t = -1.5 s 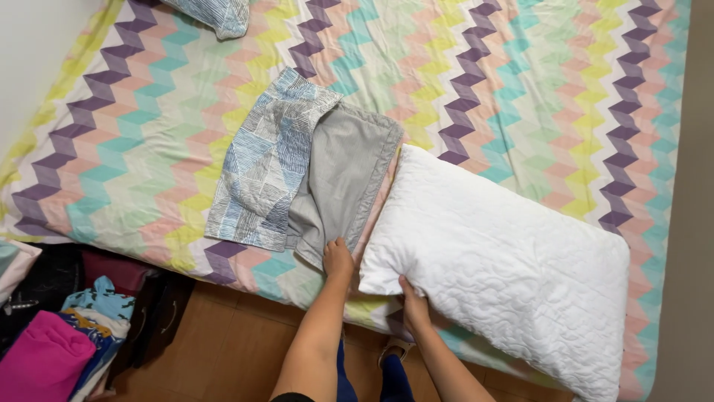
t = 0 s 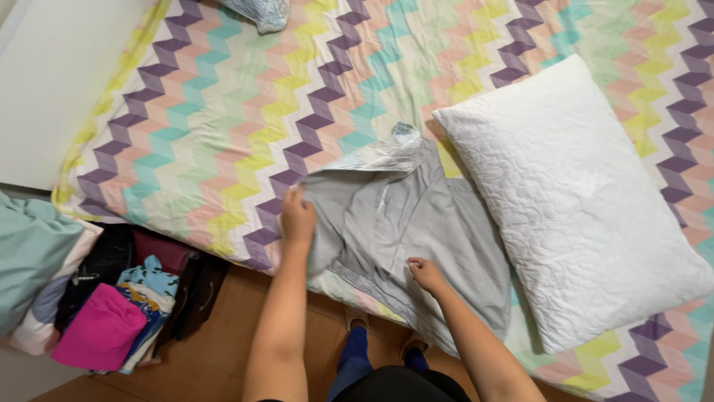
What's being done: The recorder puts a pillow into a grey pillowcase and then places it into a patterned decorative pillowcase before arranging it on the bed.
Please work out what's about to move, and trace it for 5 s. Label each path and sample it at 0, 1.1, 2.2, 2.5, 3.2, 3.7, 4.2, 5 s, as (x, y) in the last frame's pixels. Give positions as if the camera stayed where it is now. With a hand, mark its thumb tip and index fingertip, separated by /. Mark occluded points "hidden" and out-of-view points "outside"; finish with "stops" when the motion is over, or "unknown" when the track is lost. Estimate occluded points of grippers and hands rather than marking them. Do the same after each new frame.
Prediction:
grey and blue patterned pillowcase: (402, 229) (325, 214) (380, 261) (356, 266) (359, 280) (420, 281) (467, 308) (536, 328)
left hand: (305, 201)/(303, 186) (350, 256)/(351, 253) (350, 261)/(355, 249) (360, 258)/(346, 249) (360, 243)/(367, 246) (379, 229)/(364, 213) (418, 262)/(414, 254) (515, 231)/(508, 219)
right hand: (409, 263)/(408, 260) (354, 250)/(350, 247) (397, 265)/(390, 272) (422, 255)/(412, 252) (463, 277)/(457, 277) (502, 258)/(498, 260) (510, 253)/(476, 273) (603, 259)/(594, 267)

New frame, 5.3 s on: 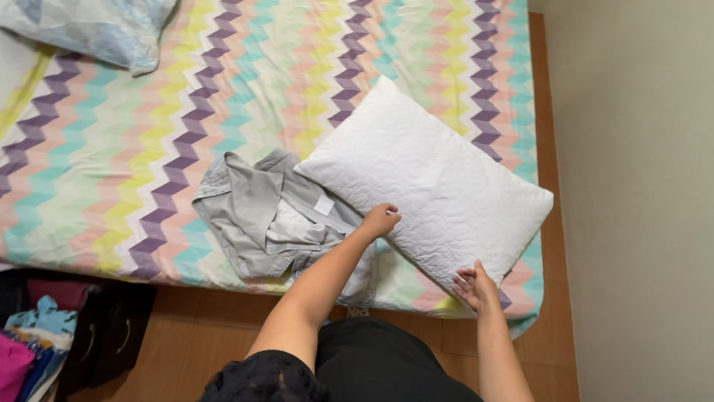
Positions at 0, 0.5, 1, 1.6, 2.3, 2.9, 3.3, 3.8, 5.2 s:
white quilted pillow: (430, 190) (430, 190) (445, 202) (451, 211) (385, 221) (133, 230) (143, 240) (143, 240) (154, 250)
grey and blue patterned pillowcase: (284, 218) (284, 218) (284, 218) (284, 218) (284, 218) (284, 218) (284, 218) (284, 218) (264, 193)
left hand: (401, 214)/(396, 208) (361, 218)/(358, 211) (324, 251)/(320, 245) (402, 216)/(391, 188) (320, 222)/(316, 212) (69, 254)/(63, 247) (111, 269)/(95, 257) (230, 230)/(227, 216) (254, 176)/(248, 174)
right hand: (478, 261)/(468, 270) (439, 184)/(420, 200) (438, 201)/(441, 203) (477, 200)/(473, 208) (388, 190)/(384, 207) (115, 221)/(119, 238) (183, 213)/(188, 217) (280, 219)/(283, 219) (307, 211)/(313, 212)

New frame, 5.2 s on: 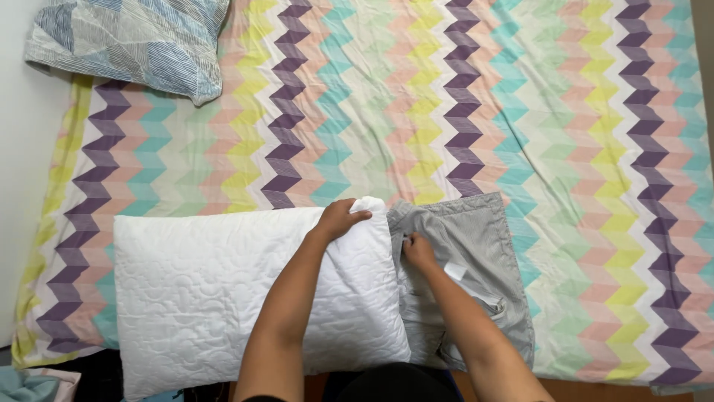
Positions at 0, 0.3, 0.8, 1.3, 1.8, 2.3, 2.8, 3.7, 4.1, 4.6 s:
white quilted pillow: (259, 296) (258, 296) (289, 291) (287, 274) (283, 261) (309, 259) (313, 255) (307, 271) (287, 287) (271, 293)
grey and blue patterned pillowcase: (463, 279) (445, 280) (444, 287) (458, 242) (463, 236) (504, 263) (527, 277) (515, 347) (442, 382) outside
left hand: (371, 218)/(356, 212) (344, 203)/(347, 201) (403, 209)/(401, 202) (388, 177)/(384, 175) (387, 181)/(377, 160) (431, 303)/(443, 270) (431, 278)/(430, 275) (423, 287)/(425, 279) (395, 316)/(401, 313) (353, 305)/(367, 303)
right hand: (403, 241)/(408, 240) (393, 224)/(395, 228) (381, 189)/(380, 185) (459, 237)/(460, 226) (459, 242)/(462, 237) (458, 232)/(451, 232) (461, 268)/(458, 261) (423, 341)/(426, 332) (377, 373)/(378, 362) (341, 321)/(344, 317)

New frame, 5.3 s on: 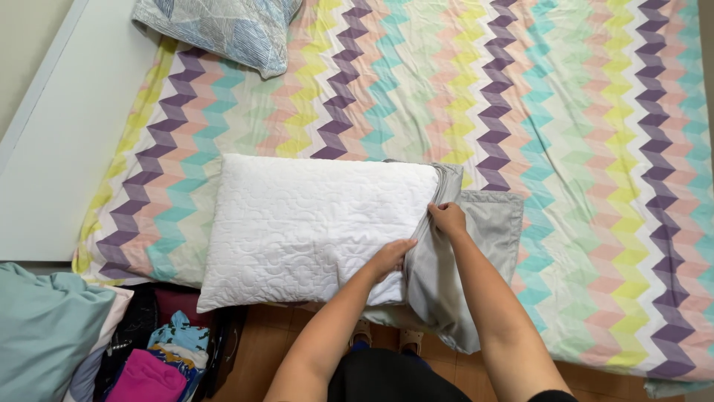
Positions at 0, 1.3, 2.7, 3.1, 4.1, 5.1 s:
white quilted pillow: (320, 232) (303, 237) (287, 266) (300, 255) (309, 252) (314, 243)
grey and blue patterned pillowcase: (463, 251) (433, 244) (414, 272) (434, 263) (443, 258) (447, 244)
left hand: (413, 241)/(419, 247) (384, 181)/(388, 184) (376, 200)/(376, 193) (402, 192)/(401, 183) (383, 196)/(386, 200) (416, 283)/(417, 284)
right hand: (429, 204)/(440, 211) (420, 165)/(418, 167) (401, 217)/(410, 204) (430, 196)/(441, 191) (429, 161)/(428, 154) (420, 321)/(429, 323)

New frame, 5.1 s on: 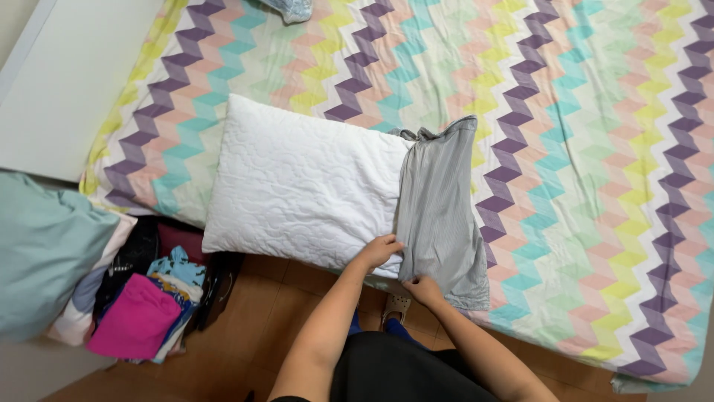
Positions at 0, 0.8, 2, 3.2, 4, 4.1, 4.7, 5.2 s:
white quilted pillow: (312, 188) (293, 185) (290, 189) (406, 246) (394, 241) (390, 238) (384, 231) (405, 234)
grey and blue patterned pillowcase: (443, 212) (425, 199) (452, 217) (529, 288) (535, 298) (532, 295) (530, 281) (517, 280)
left hand: (404, 243)/(405, 244) (388, 255)/(390, 243) (301, 224)/(300, 214) (461, 218)/(454, 212) (504, 214)/(493, 205) (517, 226)/(497, 224) (492, 213)/(487, 211) (482, 211)/(476, 212)
right hand: (402, 281)/(410, 284) (411, 239)/(408, 252) (457, 230)/(454, 227) (519, 260)/(512, 254) (468, 279)/(465, 281) (470, 282)/(469, 286) (487, 282)/(482, 283) (571, 226)/(604, 218)

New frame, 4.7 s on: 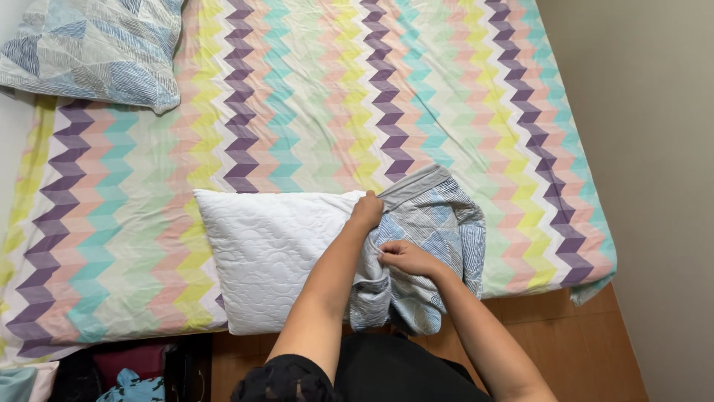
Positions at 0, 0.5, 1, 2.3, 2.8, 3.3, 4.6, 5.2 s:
white quilted pillow: (301, 260) (321, 255) (316, 248) (316, 248) (316, 248) (321, 252) (351, 247) (333, 252)
grey and blue patterned pillowcase: (424, 243) (419, 248) (405, 236) (392, 202) (405, 212) (398, 211) (459, 214) (441, 215)
left hand: (379, 204)/(377, 205) (370, 206)/(368, 209) (354, 191)/(345, 190) (367, 249)/(347, 239) (344, 216)/(341, 206) (325, 217)/(326, 212) (358, 212)/(349, 187) (346, 239)/(335, 217)
right hand: (381, 258)/(379, 261) (429, 186)/(451, 171) (437, 167)/(439, 168) (383, 219)/(380, 211) (399, 282)/(406, 285) (398, 252)/(396, 263) (464, 223)/(485, 205) (412, 217)/(418, 198)

